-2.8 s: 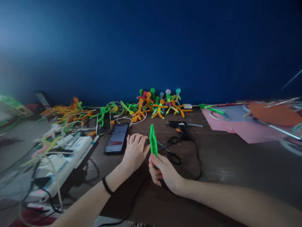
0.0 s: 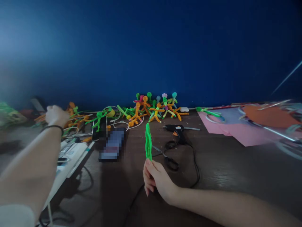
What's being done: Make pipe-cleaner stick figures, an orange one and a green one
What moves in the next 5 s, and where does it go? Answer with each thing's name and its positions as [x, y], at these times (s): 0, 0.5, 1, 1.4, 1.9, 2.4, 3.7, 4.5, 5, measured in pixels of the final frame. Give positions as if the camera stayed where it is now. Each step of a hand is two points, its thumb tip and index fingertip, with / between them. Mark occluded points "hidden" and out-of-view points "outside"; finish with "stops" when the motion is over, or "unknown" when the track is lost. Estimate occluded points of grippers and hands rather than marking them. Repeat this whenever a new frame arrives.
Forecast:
folded green pipe-cleaner bundle: [149, 143] [148, 143] [147, 143] [153, 143] [160, 134] [155, 131] [160, 139] [161, 138] [164, 138]
long green pipe cleaner: hidden hidden hidden [165, 111] [159, 125] [150, 129] [155, 140] [141, 153] [141, 155]
right hand: [146, 159]/[147, 174] [145, 160]/[146, 175] [145, 159]/[147, 175] [150, 153]/[150, 166] [156, 143]/[157, 156] [154, 141]/[159, 153] [163, 130]/[170, 131] [164, 130]/[167, 129] [162, 131]/[163, 130]

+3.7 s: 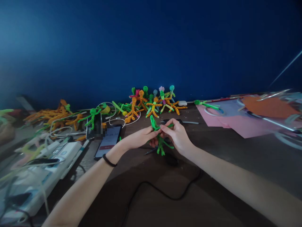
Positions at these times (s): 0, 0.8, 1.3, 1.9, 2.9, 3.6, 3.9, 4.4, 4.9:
folded green pipe-cleaner bundle: [158, 135] [159, 134] [161, 134] [162, 135] [154, 123] [157, 122] stops
long green pipe cleaner: [152, 137] [138, 151] [138, 153] [137, 153] [135, 150] [136, 149] [137, 148] [124, 146] [142, 152]
left hand: [160, 132]/[161, 136] [157, 133]/[159, 140] [162, 132]/[165, 139] [160, 135]/[158, 142] [157, 128]/[155, 135] [154, 123]/[152, 129] [155, 123]/[156, 125] stops
right hand: [161, 126]/[168, 127] [162, 125]/[165, 125] [160, 127]/[160, 125] [160, 126]/[159, 127] [160, 129]/[154, 119] [160, 128]/[156, 115] [161, 128]/[158, 114] [161, 130]/[160, 121] [161, 131]/[158, 121]

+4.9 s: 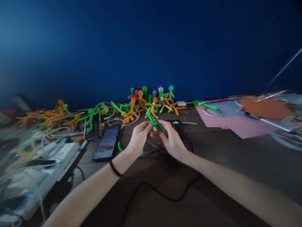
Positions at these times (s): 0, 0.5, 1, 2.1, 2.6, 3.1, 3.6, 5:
folded green pipe-cleaner bundle: [157, 124] [158, 128] [156, 126] [159, 128] [158, 127] [159, 129] [166, 139] [159, 129]
long green pipe cleaner: [141, 154] [122, 151] [122, 153] [121, 153] [120, 153] [120, 153] [119, 153] [135, 157]
left hand: [155, 125]/[155, 126] [156, 127]/[157, 130] [155, 131]/[156, 133] [155, 133]/[156, 135] [155, 133]/[157, 131] [156, 133]/[158, 138] stops
right hand: [160, 132]/[157, 122] [159, 129]/[157, 126] [159, 130]/[156, 129] [158, 131]/[156, 133] [158, 131]/[158, 137] [158, 131]/[153, 127] [159, 130]/[155, 127] [159, 131]/[159, 132]

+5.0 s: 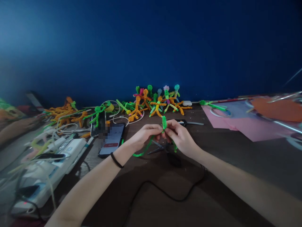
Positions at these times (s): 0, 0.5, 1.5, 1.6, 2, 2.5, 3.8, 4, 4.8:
folded green pipe-cleaner bundle: [165, 127] [170, 134] [165, 126] [164, 126] [168, 129] [166, 126] [160, 120] [163, 122] [158, 132]
long green pipe cleaner: [140, 154] [125, 149] [141, 153] [141, 153] [146, 155] [144, 157] [146, 152] [146, 154] [141, 159]
left hand: [163, 131]/[162, 137] [160, 129]/[162, 129] [165, 128]/[162, 133] [165, 129]/[161, 133] [164, 126]/[161, 131] [160, 128]/[162, 130] [159, 123]/[158, 127] [163, 127]/[161, 130] [161, 134]/[162, 136]
right hand: [165, 130]/[164, 131] [165, 126]/[166, 129] [165, 128]/[166, 129] [166, 129]/[165, 129] [169, 123]/[171, 129] [170, 120]/[172, 132] [166, 128]/[163, 135] [169, 125]/[162, 127] [167, 126]/[156, 128]

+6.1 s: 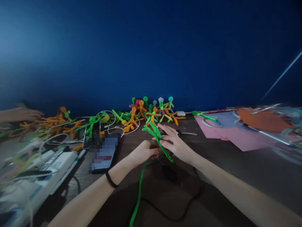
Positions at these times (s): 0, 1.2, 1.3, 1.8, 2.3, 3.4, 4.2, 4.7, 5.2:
folded green pipe-cleaner bundle: [159, 139] [158, 136] [157, 135] [160, 140] [162, 150] [162, 153] [163, 154] [163, 155] [163, 152]
long green pipe cleaner: [140, 188] [127, 181] [127, 181] [125, 181] [125, 181] [108, 203] [118, 196] [116, 197] [125, 192]
left hand: [163, 151]/[162, 154] [157, 138]/[157, 140] [158, 139]/[156, 141] [158, 139]/[156, 144] [160, 139]/[158, 142] [157, 146]/[157, 147] [159, 141]/[158, 141] [157, 144]/[157, 143] [158, 141]/[158, 140]
right hand: [159, 142]/[155, 145] [165, 139]/[162, 141] [163, 140]/[161, 138] [160, 142]/[160, 139] [160, 139]/[161, 139] [164, 143]/[161, 145] [163, 141]/[162, 144] [163, 143]/[160, 145] [165, 140]/[161, 139]

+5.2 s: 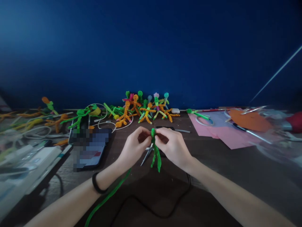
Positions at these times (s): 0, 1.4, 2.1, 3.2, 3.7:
folded green pipe-cleaner bundle: [155, 149] [154, 149] [154, 152] [155, 151] [149, 135]
long green pipe cleaner: [111, 194] [116, 191] [126, 187] [148, 190] [164, 183]
left hand: [150, 138]/[150, 137] [149, 140]/[151, 140] [153, 136]/[152, 139] [155, 143]/[155, 140] [149, 140]/[147, 141]

